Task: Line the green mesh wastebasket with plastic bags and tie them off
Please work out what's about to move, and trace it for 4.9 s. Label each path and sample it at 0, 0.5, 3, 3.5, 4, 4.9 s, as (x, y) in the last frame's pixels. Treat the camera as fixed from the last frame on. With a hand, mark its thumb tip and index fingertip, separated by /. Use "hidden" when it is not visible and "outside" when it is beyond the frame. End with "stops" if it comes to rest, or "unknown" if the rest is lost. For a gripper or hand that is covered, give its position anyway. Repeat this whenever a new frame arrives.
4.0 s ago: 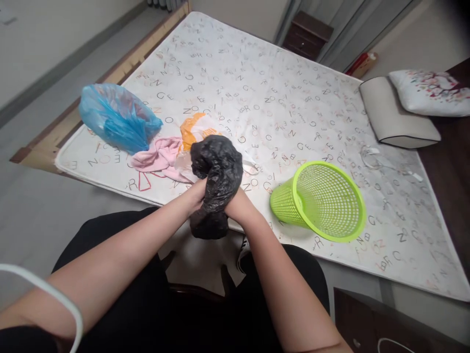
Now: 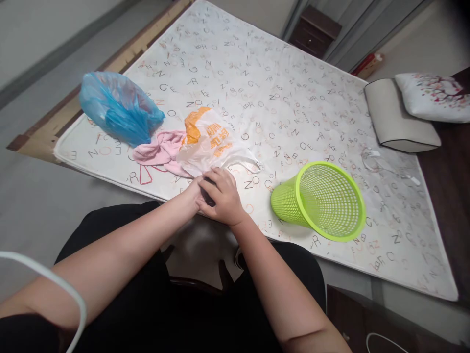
black plastic bag: (208, 194) (226, 192) hidden (221, 194) (239, 199) (215, 178)
left hand: (222, 173)/(224, 171) (228, 178)/(223, 165) (222, 184)/(220, 186) (225, 182)/(228, 184) (252, 209)/(255, 192) (216, 165)/(214, 169)
right hand: (201, 198)/(198, 186) (235, 174)/(236, 165) (212, 179)/(216, 192) (233, 173)/(229, 185) (254, 177)/(236, 178) (219, 181)/(223, 171)

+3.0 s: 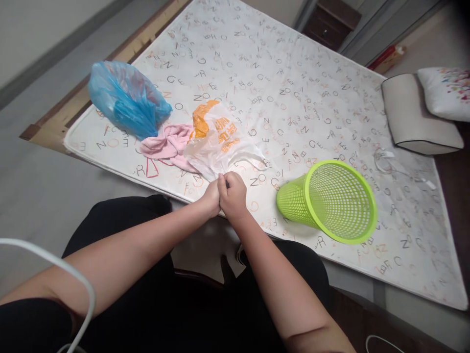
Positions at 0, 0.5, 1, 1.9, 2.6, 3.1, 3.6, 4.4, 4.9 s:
black plastic bag: hidden (228, 190) (246, 196) (222, 173) stops
left hand: (228, 179)/(227, 182) (233, 178)/(235, 180) (260, 207)/(263, 189) (224, 161)/(222, 164) (222, 160)/(218, 163) (221, 159)/(218, 162) (220, 160)/(216, 165) (220, 163)/(215, 168) (222, 165)/(220, 169)
right hand: (220, 174)/(224, 187) (242, 169)/(236, 181) (262, 174)/(244, 174) (227, 177)/(231, 166) (222, 181)/(219, 174) (222, 187)/(213, 178) (219, 191)/(209, 180) (219, 189)/(207, 183) (221, 187)/(208, 182)

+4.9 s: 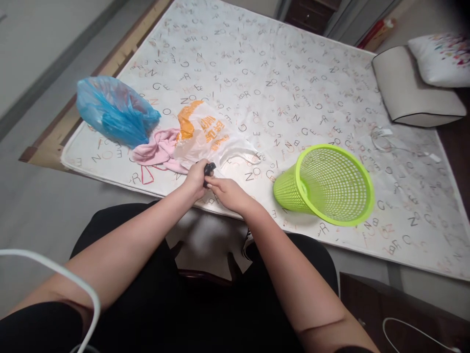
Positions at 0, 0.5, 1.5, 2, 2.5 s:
black plastic bag: (209, 172) (219, 179) (220, 183) (233, 168) (228, 164)
left hand: (211, 164)/(209, 167) (223, 170)/(223, 169) (226, 170)/(222, 176) (179, 142)/(176, 135) (99, 111)/(88, 98)
right hand: (211, 185)/(199, 182) (221, 184)/(219, 170) (219, 193)/(217, 170) (235, 174)/(236, 166) (228, 164)/(229, 155)

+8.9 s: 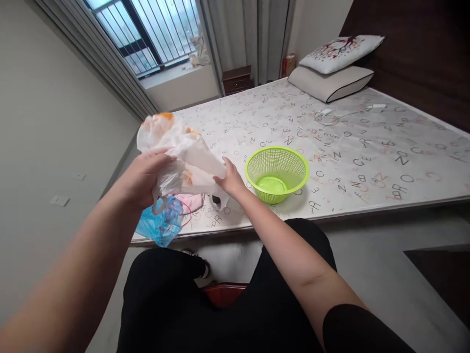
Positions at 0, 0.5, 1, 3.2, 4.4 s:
white plastic bag with orange print: (192, 165) (268, 168) (294, 180) (271, 169) (254, 195)
orange and white bag bundle: (158, 131) (153, 177) stops
left hand: (177, 162)/(178, 156) (253, 137)/(245, 112) unknown
right hand: (216, 177)/(222, 159) (284, 174)/(279, 167) (312, 174)/(313, 167) (316, 166)/(315, 157) (279, 178)/(280, 175)

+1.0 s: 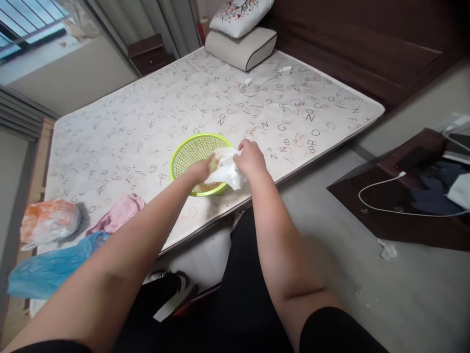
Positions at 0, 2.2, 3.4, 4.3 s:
white plastic bag with orange print: (224, 170) (200, 164) (190, 200) (191, 202)
right hand: (238, 158)/(237, 150) (238, 149)/(237, 139) (208, 173)/(208, 168) (214, 215)/(221, 219)

